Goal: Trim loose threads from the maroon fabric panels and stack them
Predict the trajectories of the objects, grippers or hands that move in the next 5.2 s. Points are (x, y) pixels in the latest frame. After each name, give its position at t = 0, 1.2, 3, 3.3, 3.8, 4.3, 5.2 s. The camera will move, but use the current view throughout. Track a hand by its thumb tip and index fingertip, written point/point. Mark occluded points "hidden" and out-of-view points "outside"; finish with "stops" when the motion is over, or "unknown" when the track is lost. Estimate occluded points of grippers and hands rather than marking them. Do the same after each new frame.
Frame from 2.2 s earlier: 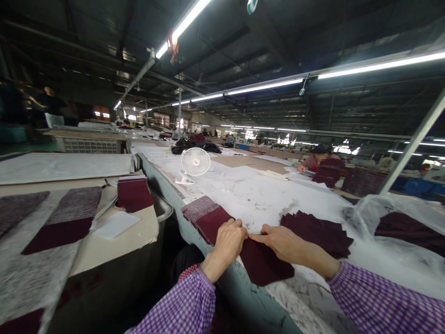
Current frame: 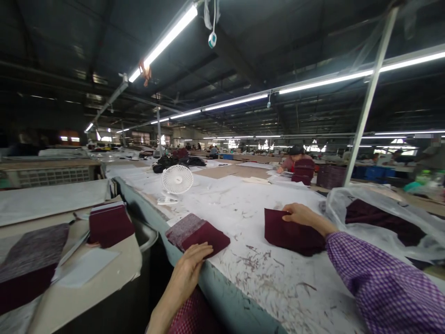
maroon fabric panel: (207, 238) (205, 248) (230, 264) (243, 277) (250, 274) (256, 272) (254, 272)
left hand: (201, 258)/(213, 252) (185, 255)/(191, 252) (228, 242)/(225, 233) (231, 268)/(226, 238) (238, 249)/(237, 236) (242, 246)/(245, 250) (241, 250)/(247, 253)
right hand: (285, 221)/(283, 219) (211, 255)/(214, 261) (244, 274)/(241, 280) (248, 248)/(241, 230) (253, 252)/(245, 233) (255, 239)/(252, 240) (261, 243)/(251, 245)

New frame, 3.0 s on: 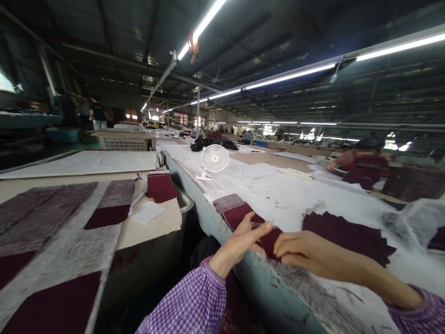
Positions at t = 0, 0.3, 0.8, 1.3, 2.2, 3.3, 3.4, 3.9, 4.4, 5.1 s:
maroon fabric panel: (269, 241) (280, 257) (287, 257) (292, 257) (291, 257) (281, 257) (281, 256) (277, 254) (276, 255) (332, 238)
left hand: (266, 222)/(261, 214) (266, 246)/(263, 218) (273, 231)/(273, 220) (276, 230)/(278, 236) (274, 234)/(280, 239) (261, 232)/(263, 237) (257, 230)/(261, 235) (252, 230)/(258, 236) (256, 231)/(255, 230) (249, 227)/(252, 230)
right hand: (284, 255)/(278, 259) (287, 234)/(278, 215) (290, 240)/(280, 220) (292, 228)/(287, 228) (298, 234)/(285, 233) (285, 236)/(266, 235) (284, 236)/(264, 235) (283, 234)/(262, 234) (273, 241)/(261, 229) (292, 211)/(287, 208)

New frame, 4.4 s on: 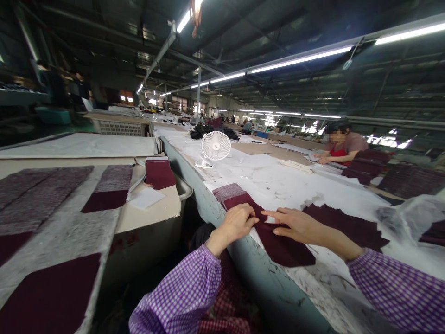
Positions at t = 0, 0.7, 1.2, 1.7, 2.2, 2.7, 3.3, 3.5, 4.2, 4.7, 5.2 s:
maroon fabric panel: (283, 246) (343, 226) stops
maroon fabric panel: (243, 201) (243, 201) (246, 210) (262, 233) (282, 263) (289, 251) (291, 252) (290, 252) (285, 250) (282, 251) (281, 251)
left hand: (256, 220)/(256, 219) (249, 216)/(253, 219) (240, 207)/(244, 209) (253, 205)/(253, 205) (260, 231)/(262, 205) (277, 224)/(281, 226) (276, 225)/(281, 230) (277, 225)/(280, 231) (266, 223)/(268, 228) (262, 223)/(262, 229) (254, 221)/(256, 224)
right hand: (273, 230)/(261, 219) (294, 202)/(289, 199) (251, 206)/(261, 214) unknown

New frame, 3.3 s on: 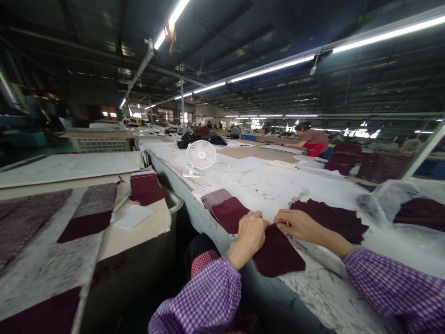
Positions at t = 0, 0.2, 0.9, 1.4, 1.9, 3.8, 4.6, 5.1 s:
maroon fabric panel: (277, 252) (276, 253) (269, 252) (264, 253) (262, 255) (316, 223) stops
maroon fabric panel: (229, 213) (229, 213) (229, 213) (229, 213) (229, 213) (229, 213) (220, 219) (269, 184)
left hand: (265, 226)/(270, 231) (265, 226)/(270, 232) (255, 226)/(258, 230) (251, 227)/(252, 232) (242, 226)/(245, 228) (238, 222)/(242, 221) (220, 216)/(224, 219) (237, 206)/(240, 208)
right hand: (279, 224)/(279, 227) (278, 226)/(277, 230) (279, 229)/(268, 230) (276, 231)/(257, 231) (271, 229)/(250, 230) (288, 197)/(283, 195) (230, 214)/(235, 219) (274, 180)/(275, 183)

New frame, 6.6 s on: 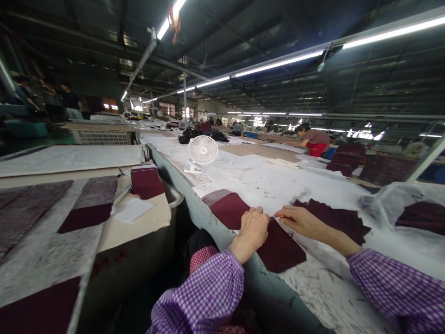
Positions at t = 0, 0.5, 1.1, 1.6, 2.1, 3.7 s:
left hand: (265, 223)/(268, 224) (265, 223)/(270, 224) (264, 224)/(270, 227) (264, 223)/(270, 226) (264, 226)/(272, 225) (251, 223)/(254, 226)
right hand: (282, 218)/(275, 218) (278, 217)/(276, 222) (282, 220)/(274, 223) (280, 218)/(268, 216) (287, 220)/(276, 223) (281, 226)/(260, 226)

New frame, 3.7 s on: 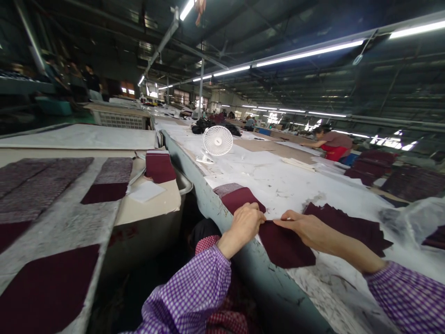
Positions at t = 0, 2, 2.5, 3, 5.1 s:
maroon fabric panel: (286, 245) (371, 222) (357, 230) (348, 229) (348, 229)
maroon fabric panel: (240, 199) (240, 199) (240, 199) (247, 205) (294, 184)
left hand: (262, 219)/(265, 222) (258, 219)/(254, 215) (247, 211)/(251, 215) (240, 201)/(244, 199) (245, 210)/(248, 212)
right hand: (295, 226)/(272, 223) (334, 206)/(329, 198) (339, 207)/(328, 200) (341, 219)/(338, 204) (302, 173)/(299, 180)

